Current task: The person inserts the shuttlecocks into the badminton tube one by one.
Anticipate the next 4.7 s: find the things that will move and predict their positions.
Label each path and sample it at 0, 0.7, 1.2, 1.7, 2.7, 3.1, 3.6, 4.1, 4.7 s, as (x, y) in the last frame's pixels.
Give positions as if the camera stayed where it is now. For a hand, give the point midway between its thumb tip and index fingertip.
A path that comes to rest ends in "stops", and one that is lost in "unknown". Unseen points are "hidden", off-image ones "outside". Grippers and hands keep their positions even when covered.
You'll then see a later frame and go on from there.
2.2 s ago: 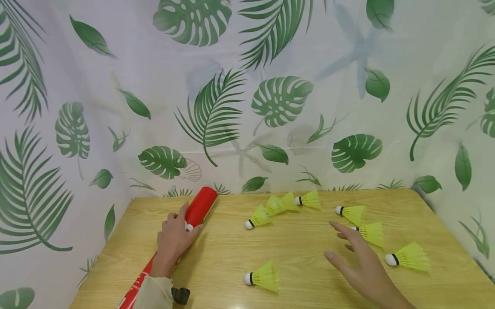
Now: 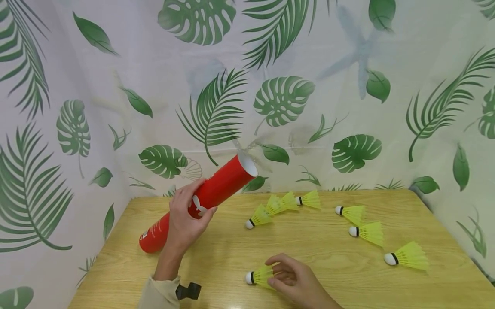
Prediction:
red badminton tube: (198, 203) (199, 204) (201, 206) (200, 208) (205, 213) stops
yellow shuttlecock: (261, 276) (269, 269) (294, 239) (303, 212) (304, 174) (287, 172) (271, 179) (268, 181) (265, 180)
left hand: (222, 190) (222, 191) (223, 194) (222, 195) (231, 201) (232, 202) stops
right hand: (273, 259) (283, 253) (309, 229) (320, 207) (321, 173) (306, 172) (287, 177) (279, 184) (273, 188)

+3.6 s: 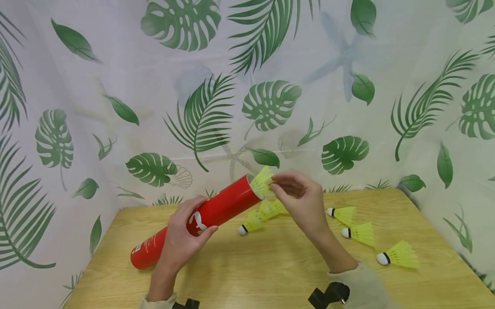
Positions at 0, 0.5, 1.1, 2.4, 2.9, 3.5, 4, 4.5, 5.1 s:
right hand: (277, 180) (269, 188) (264, 192) (311, 196) (335, 207) (368, 216) (388, 226) (403, 234) (401, 239)

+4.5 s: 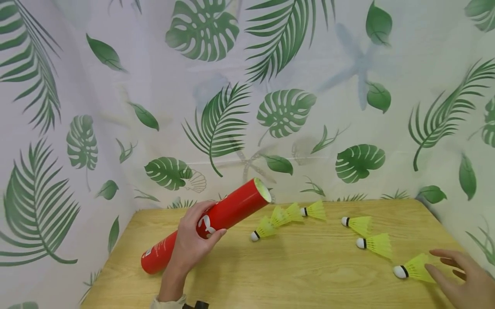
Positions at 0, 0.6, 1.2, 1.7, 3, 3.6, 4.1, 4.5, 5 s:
yellow shuttlecock: (415, 270) (414, 270) (415, 262) (396, 234) (333, 193) (301, 181) (287, 186) (279, 189) (276, 189)
left hand: (232, 211) (232, 211) (233, 211) (234, 212) (239, 211) stops
right hand: (423, 246) (420, 252) (423, 248) (407, 225) (341, 187) (314, 179) (299, 183) (288, 190) (284, 195)

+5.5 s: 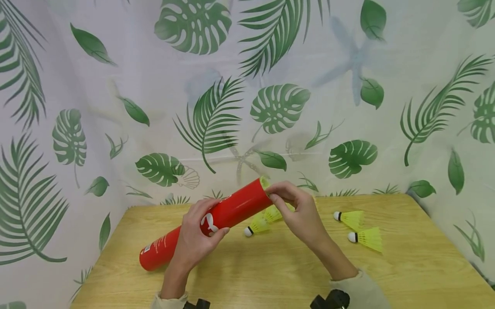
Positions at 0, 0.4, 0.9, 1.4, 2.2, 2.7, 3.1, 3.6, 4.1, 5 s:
yellow shuttlecock: (367, 239) (367, 239) (367, 239) (367, 239) (367, 239) (367, 239) (360, 240) (362, 239) (366, 221) (338, 195)
right hand: (274, 192) (275, 191) (298, 191) (332, 198) (369, 207) (372, 218) (369, 223) (373, 223) (379, 209) (357, 188)

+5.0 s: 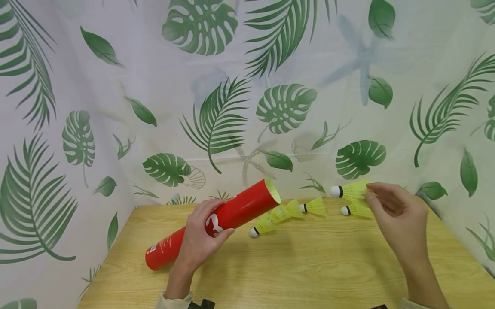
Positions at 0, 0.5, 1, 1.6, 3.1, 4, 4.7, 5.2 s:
red badminton tube: (213, 224) (215, 225) (218, 226) (220, 227) (222, 228) (218, 226) (215, 224) (215, 223)
yellow shuttlecock: (350, 191) (324, 186) (309, 192) (299, 195) (286, 195) hidden hidden hidden
left hand: (239, 209) (242, 211) (245, 212) (249, 214) (252, 216) (247, 212) (243, 210) (241, 210)
right hand: (365, 188) (341, 185) (325, 192) (315, 196) (294, 205) (306, 198) (356, 187) (365, 192)

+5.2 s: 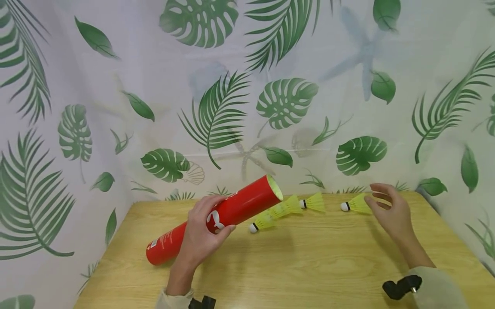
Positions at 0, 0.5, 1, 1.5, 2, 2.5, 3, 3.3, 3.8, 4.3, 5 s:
yellow shuttlecock: (357, 204) (357, 204) (356, 209) (358, 204) (359, 193) (360, 190) (358, 190) (354, 186) (336, 181) (320, 187) (302, 203)
right hand: (365, 189) (363, 192) (360, 196) (364, 195) (365, 186) (366, 182) (363, 182) (360, 182) (349, 182) (332, 187) (313, 197)

